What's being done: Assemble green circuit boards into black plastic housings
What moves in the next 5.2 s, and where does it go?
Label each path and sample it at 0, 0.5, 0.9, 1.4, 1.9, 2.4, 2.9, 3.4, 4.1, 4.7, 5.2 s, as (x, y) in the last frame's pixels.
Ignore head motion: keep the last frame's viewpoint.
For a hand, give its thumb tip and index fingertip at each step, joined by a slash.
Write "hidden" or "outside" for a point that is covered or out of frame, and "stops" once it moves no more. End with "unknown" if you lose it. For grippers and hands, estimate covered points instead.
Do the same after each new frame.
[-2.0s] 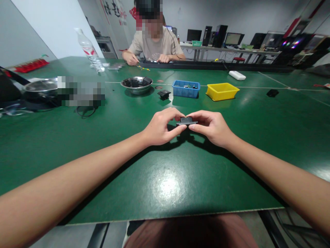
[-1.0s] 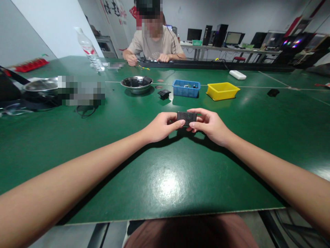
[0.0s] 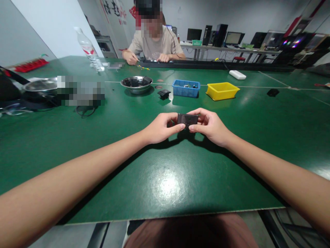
black plastic housing with cover: (188, 121) (185, 124) (185, 128) (185, 129) (185, 131) (186, 129) (186, 123) (187, 126) (186, 127) (186, 131) (186, 127)
left hand: (187, 127)/(182, 128) (188, 129)/(181, 130) (187, 131)/(179, 134) (186, 130)/(178, 134) (187, 132)/(177, 136) (186, 128)/(177, 135) (187, 129)/(181, 134) (188, 133)/(180, 138) (188, 134)/(179, 138) (188, 130)/(178, 137) (188, 130)/(180, 132)
right hand: (187, 130)/(187, 117) (186, 130)/(185, 124) (187, 133)/(185, 128) (186, 133)/(184, 129) (186, 133)/(183, 130) (186, 129)/(184, 129) (186, 128)/(183, 118) (187, 135)/(185, 123) (186, 138)/(184, 128) (185, 131)/(184, 130) (187, 126)/(184, 125)

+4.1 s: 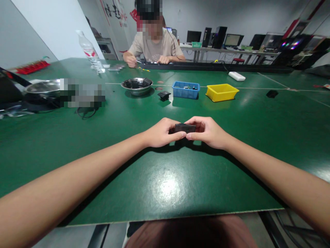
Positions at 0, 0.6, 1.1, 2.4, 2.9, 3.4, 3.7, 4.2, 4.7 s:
black plastic housing with cover: (186, 129) (186, 133) (185, 129) (153, 98) (149, 98) stops
steel bowl of black housings: (137, 85) (137, 85) (137, 85) (137, 85) (134, 85) (143, 79) (179, 98) (192, 107) (133, 80)
open black plastic housing: hidden hidden hidden hidden hidden hidden hidden (196, 109) (186, 131)
left hand: (188, 136)/(178, 140) (187, 132)/(178, 139) (188, 132)/(180, 133) (149, 96)/(145, 97) (135, 96)/(130, 94) (139, 95)/(134, 91) (163, 112)/(161, 109) (173, 119)/(173, 116) (132, 93)/(127, 89)
right hand: (185, 140)/(183, 129) (185, 132)/(184, 131) (186, 127)/(184, 127) (188, 123)/(186, 124) (188, 123)/(186, 126) (194, 117)/(191, 115) (191, 119)/(190, 105) (196, 120)/(192, 109) (184, 136)/(178, 123)

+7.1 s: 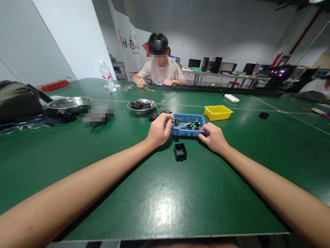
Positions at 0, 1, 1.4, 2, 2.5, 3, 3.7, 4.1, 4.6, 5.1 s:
open black plastic housing: (180, 152) (180, 152) (180, 152) (177, 140) (171, 137) (171, 133) (175, 127) (174, 124) stops
blue plastic bin: (189, 125) (189, 111) stops
green circuit board: (176, 121) (184, 133) (189, 136) (193, 134) (193, 138) (191, 138) (191, 127) (190, 126) (188, 122) (190, 122)
left hand: (171, 121)/(173, 121) (183, 130)/(181, 132) (183, 140)/(185, 132) (181, 152)/(181, 136) (175, 143)/(175, 134) (172, 138)/(174, 128) (174, 134)/(178, 125) (172, 130)/(176, 123) (175, 127)/(176, 121) (175, 127)/(174, 121)
right hand: (198, 133)/(201, 135) (185, 139)/(183, 128) (190, 140)/(187, 136) (192, 138)/(190, 135) (191, 142)/(189, 139) (190, 140)/(188, 138) (190, 130)/(191, 129) (188, 129)/(189, 127) (186, 125)/(189, 123) (185, 125)/(187, 121)

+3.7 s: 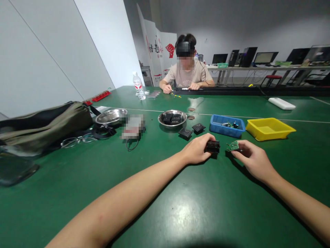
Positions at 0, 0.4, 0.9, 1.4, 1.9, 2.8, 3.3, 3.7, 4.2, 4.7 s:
open black plastic housing: (212, 147) (211, 142) (213, 138) (212, 139) (209, 144) (210, 138) (214, 141) (215, 141) (216, 141) (215, 145)
green circuit board: (233, 147) (232, 143) (230, 137) (233, 139) (236, 143) (228, 144) (226, 156) (233, 142) (235, 141) (231, 148)
left hand: (209, 153)/(215, 143) (207, 148)/(213, 140) (211, 145)/(212, 138) (210, 144)/(209, 137) (208, 152)/(208, 141) (215, 147)/(209, 136) (217, 149)/(211, 138) (217, 149)/(211, 138) (219, 151)/(213, 140) (215, 151)/(212, 144)
right hand: (231, 151)/(231, 148) (229, 150)/(229, 146) (226, 144)/(229, 141) (226, 144)/(226, 138) (230, 144)/(232, 142) (234, 140)/(234, 144) (224, 164)/(219, 154) (231, 147)/(231, 141) (235, 144)/(233, 140) (231, 152)/(227, 146)

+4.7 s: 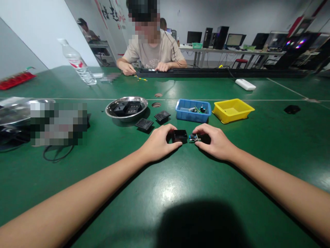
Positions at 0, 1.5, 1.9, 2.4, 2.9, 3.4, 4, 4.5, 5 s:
green circuit board: (194, 138) hidden hidden (196, 141) (196, 141) (196, 141) (196, 141) (201, 145) (202, 145)
yellow plastic bin: (233, 110) (205, 136) (209, 134) (221, 123) (240, 111) stops
flat black cover plate: hidden (204, 149) (208, 148) (206, 148) (204, 148) (202, 148) (216, 146) stops
left hand: (181, 143)/(177, 135) (201, 167)/(201, 162) (201, 168)/(208, 160) (201, 179)/(222, 178) (198, 163)/(208, 155) (200, 165)/(202, 151) (178, 143)/(177, 133) (178, 142)/(179, 134) (180, 145)/(179, 133)
right hand: (197, 142)/(193, 135) (210, 165)/(216, 170) (213, 164)/(217, 168) (221, 150)/(227, 154) (229, 119)/(236, 116) (200, 151)/(200, 150) (215, 131)/(212, 123) (204, 145)/(200, 142) (203, 147)/(203, 143)

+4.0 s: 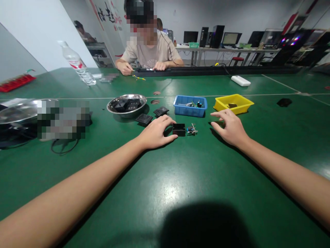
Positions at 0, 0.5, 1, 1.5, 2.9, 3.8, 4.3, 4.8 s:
green circuit board: (192, 130) (196, 133) (197, 133) (196, 134) stops
left hand: (177, 136)/(176, 127) (177, 135)/(177, 128) (179, 137)/(177, 126) (182, 138)/(180, 129) (182, 135)/(180, 126) (178, 138)/(177, 129) (177, 137)/(178, 128) (183, 139)/(186, 122)
right hand: (211, 124)/(208, 117) (201, 137)/(197, 134) (200, 138)/(200, 135) (201, 138)/(200, 135) (202, 140)/(201, 137) (203, 140)/(200, 137) (202, 137)/(198, 136) (202, 135)/(200, 135)

